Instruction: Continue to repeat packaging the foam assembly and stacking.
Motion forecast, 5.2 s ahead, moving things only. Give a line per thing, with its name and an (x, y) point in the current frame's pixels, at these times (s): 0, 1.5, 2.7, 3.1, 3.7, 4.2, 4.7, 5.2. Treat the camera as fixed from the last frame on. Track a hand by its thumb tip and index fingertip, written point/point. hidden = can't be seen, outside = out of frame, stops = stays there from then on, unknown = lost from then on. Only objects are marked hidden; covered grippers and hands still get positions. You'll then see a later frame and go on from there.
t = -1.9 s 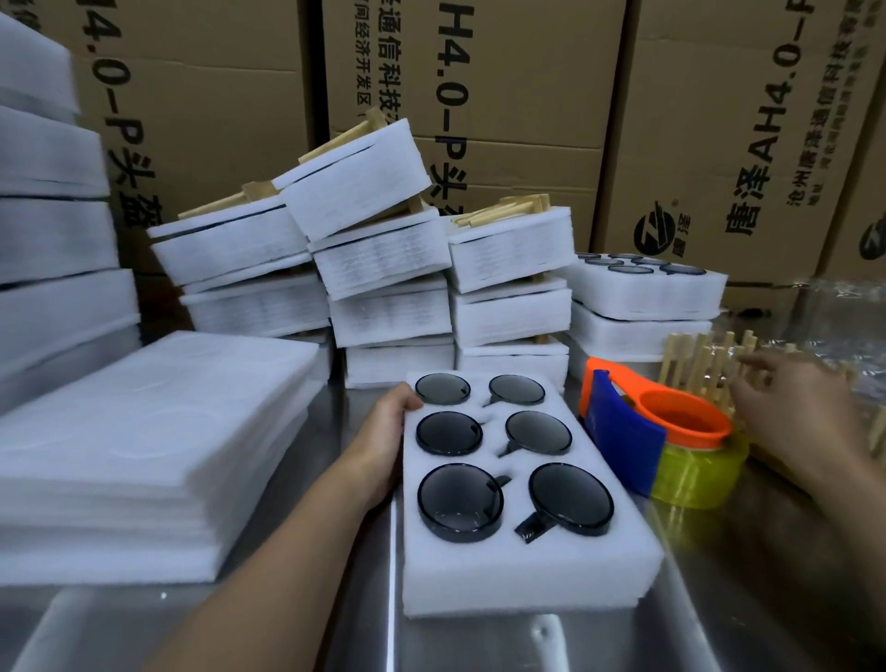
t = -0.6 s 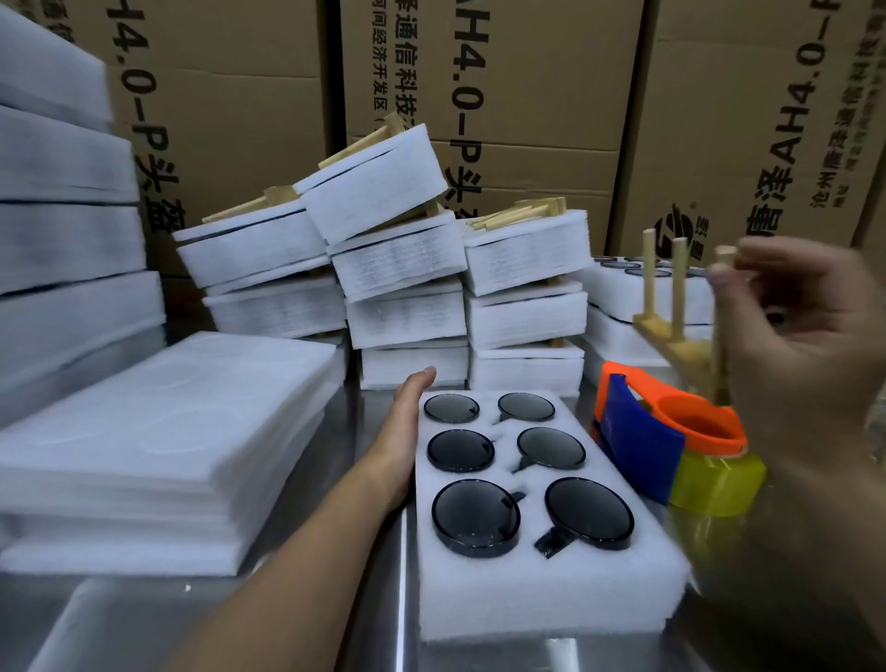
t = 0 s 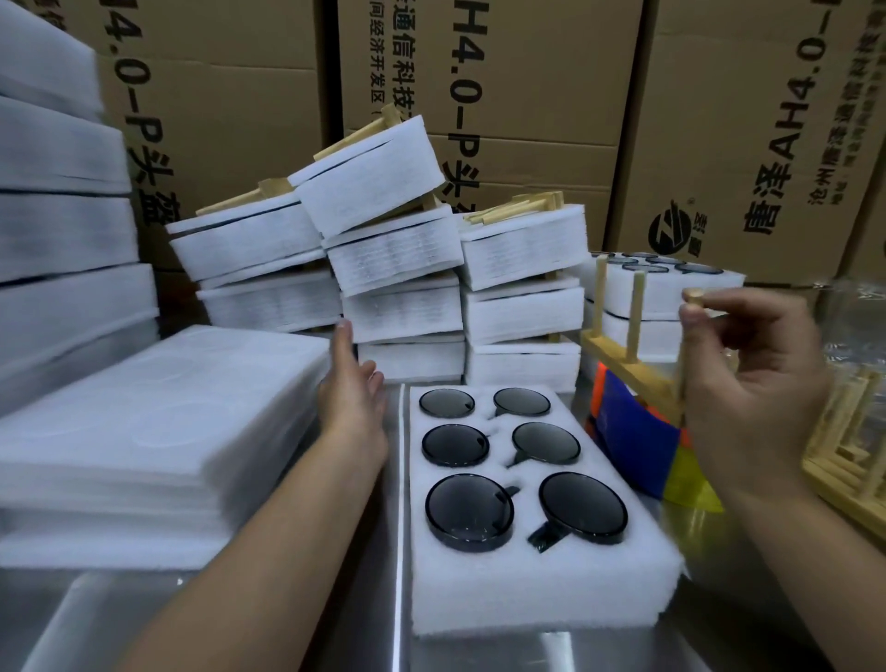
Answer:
white foam block holding six dark cups: (526, 510) (526, 510) (526, 510) (526, 510) (526, 510) (535, 584) stops
thin white foam sheet: (166, 402) (401, 271) (530, 487) (518, 486) (501, 484) (520, 464) (520, 468) (542, 499)
thin white foam sheet: (166, 395) (400, 267) (546, 367) (203, 377) (160, 409) stops
left hand: (350, 322)/(363, 339) (385, 347)/(389, 331) (385, 395)/(382, 419) unknown
right hand: (690, 307)/(704, 300) (783, 351)/(798, 331) (620, 351)/(626, 370) (311, 365)/(319, 370) (385, 322)/(376, 331) (534, 389)/(537, 356) (521, 410)/(543, 375) (530, 413)/(536, 382)

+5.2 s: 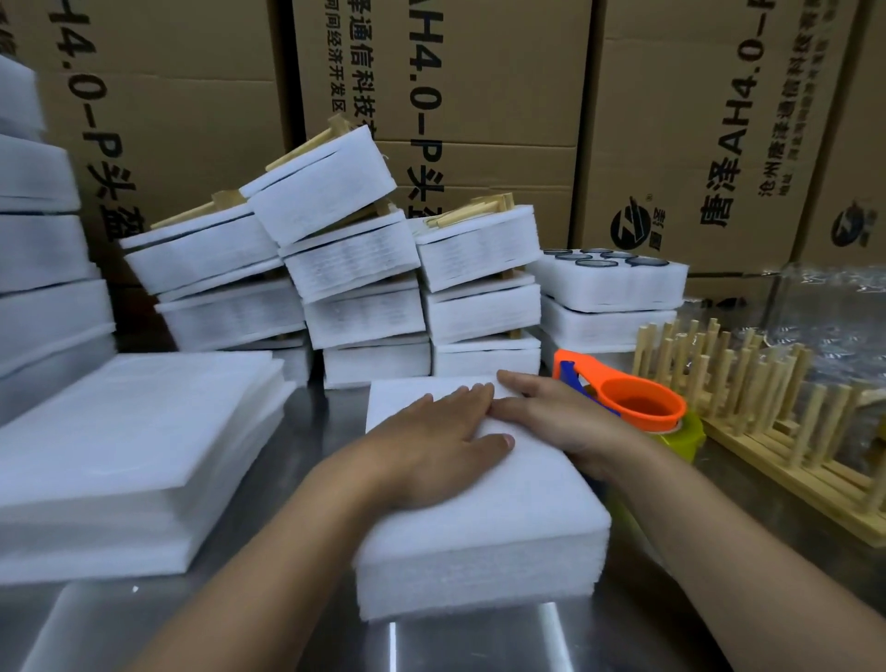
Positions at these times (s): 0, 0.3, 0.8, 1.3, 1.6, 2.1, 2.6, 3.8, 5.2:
wooden three-peg rack: hidden hidden (654, 362) (592, 318) (520, 361) (517, 409) (511, 409) (497, 434) (497, 434)
left hand: (507, 429)/(500, 375) (510, 432)/(507, 388) (509, 434)/(506, 389) (509, 435)/(506, 390) (509, 435)/(506, 390) (514, 433)/(512, 386) (520, 432)/(530, 385) (369, 345)/(356, 342) (391, 367)/(390, 378)
right hand: (482, 406)/(492, 376) (640, 313)/(630, 291) (680, 361)/(681, 364) (619, 279)/(617, 263) (555, 295)/(552, 285) (558, 273)/(528, 347) (506, 388)/(532, 405) (505, 339)/(506, 345) (527, 328)/(519, 363)

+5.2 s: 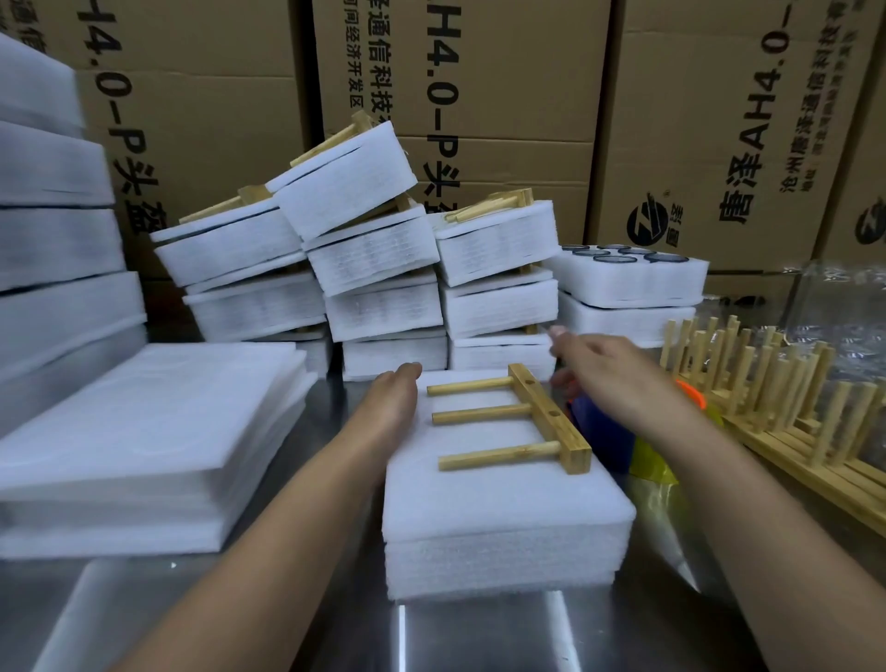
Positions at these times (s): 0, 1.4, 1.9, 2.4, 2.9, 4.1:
blue and orange tape dispenser: (630, 441) (589, 319) (585, 323) (584, 328) (562, 320) (542, 302)
left hand: (412, 359)/(410, 371) (419, 271)/(484, 320) (447, 321)/(470, 327) (453, 295)/(463, 322) (445, 313)/(449, 319) (432, 295)/(436, 302)
right hand: (549, 322)/(540, 357) (685, 308)/(680, 293) (688, 313)/(678, 311) (686, 315)/(677, 314) (653, 338)/(658, 286) (652, 268)/(620, 254)

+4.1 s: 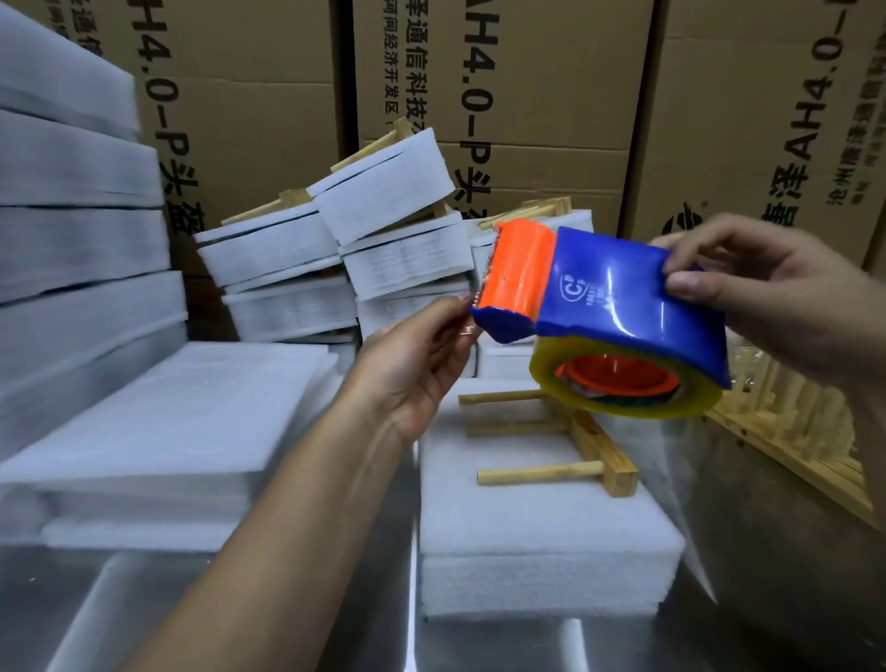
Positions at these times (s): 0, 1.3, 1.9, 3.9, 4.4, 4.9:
thin white foam sheet: (534, 471) (534, 471) (534, 471) (543, 467) (565, 488) (565, 488)
blue and orange tape dispenser: (609, 321) (729, 348) (697, 425) hidden hidden (695, 446)
left hand: (473, 305)/(480, 313) (317, 311)/(316, 330) (376, 467)/(385, 462) (427, 388)/(470, 427) unknown
right hand: (725, 289)/(681, 271) (783, 381)/(715, 262) (759, 445)/(676, 346) unknown

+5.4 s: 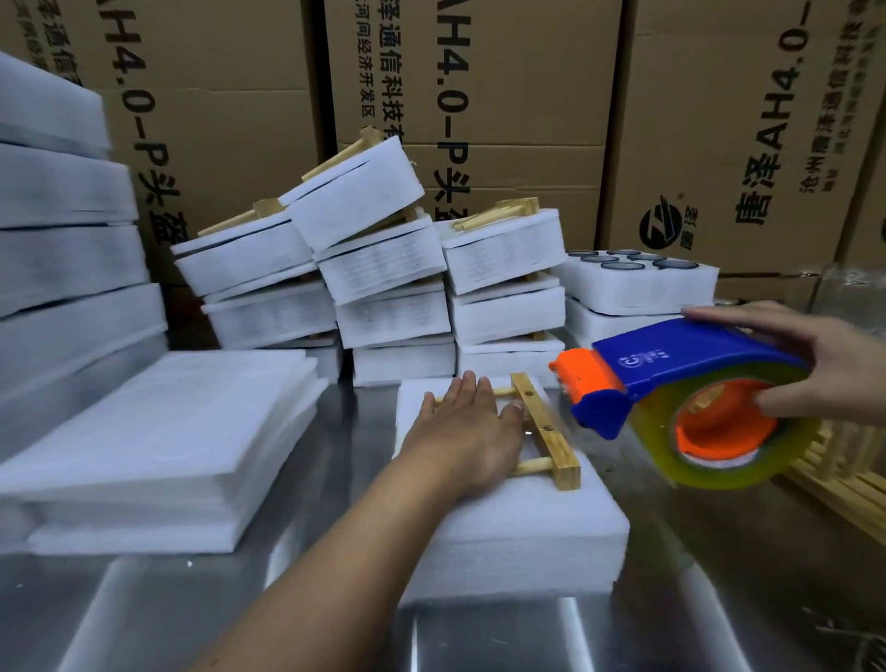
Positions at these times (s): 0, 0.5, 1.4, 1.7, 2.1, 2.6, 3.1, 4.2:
white foam block holding six dark cups: (515, 560) (515, 560) (505, 565) (518, 565) (524, 564) (528, 574) (532, 582) (509, 550)
thin white foam sheet: (518, 496) (518, 496) (503, 493) (509, 492) (515, 495) (509, 474) (507, 470) (490, 450)
wooden three-peg rack: (544, 431) (544, 431) (528, 434) (528, 437) (533, 439) (534, 433) (538, 429) (512, 416)
blue and orange tape dispenser: (689, 396) (778, 433) (695, 453) (694, 450) (692, 444) (685, 448) (689, 449) (683, 442)
left hand: (509, 400)/(485, 372) (508, 400)/(489, 374) (560, 334)/(510, 355) (523, 343)/(494, 379) (519, 346)/(490, 373) (516, 330)/(483, 362) (515, 315)/(471, 347) (483, 315)/(449, 341)
right hand: (741, 431)/(672, 329) (786, 426)/(708, 364) (678, 444)/(625, 387) (677, 446)/(628, 384) (681, 434)/(628, 385) (672, 431)/(632, 392) (661, 408)/(623, 384) (692, 488)/(671, 451)

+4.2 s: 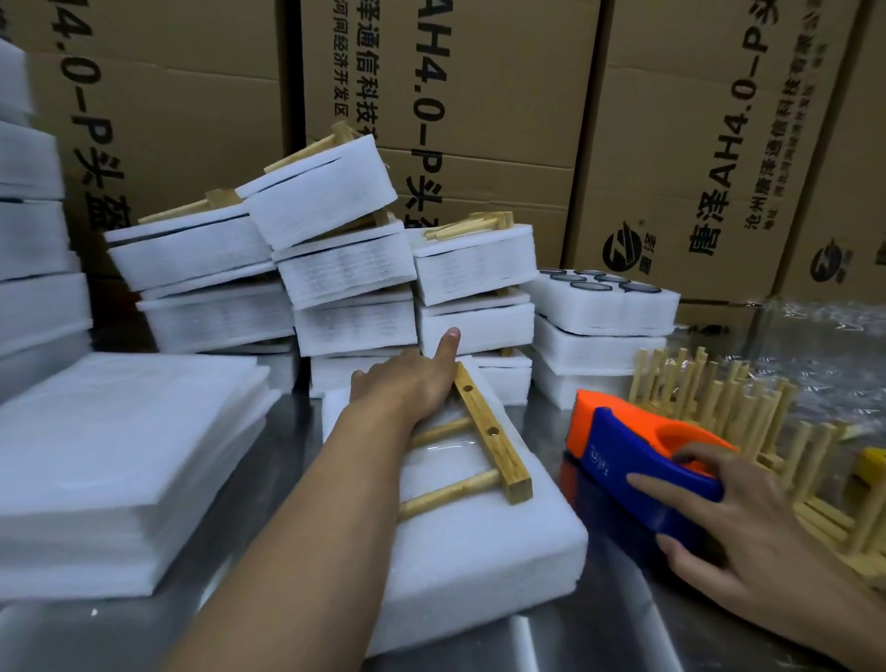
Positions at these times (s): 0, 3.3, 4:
white foam block holding six dark cups: (471, 579) (379, 430) (526, 141)
thin white foam sheet: (454, 471) (408, 355) (509, 87)
wooden three-peg rack: (478, 435) (460, 325) (551, 63)
left hand: (453, 329)/(416, 353) (324, 364)/(363, 345) (384, 391)/(438, 400)
right hand: (661, 518)/(637, 476) (545, 399)/(491, 387) (620, 89)/(629, 119)

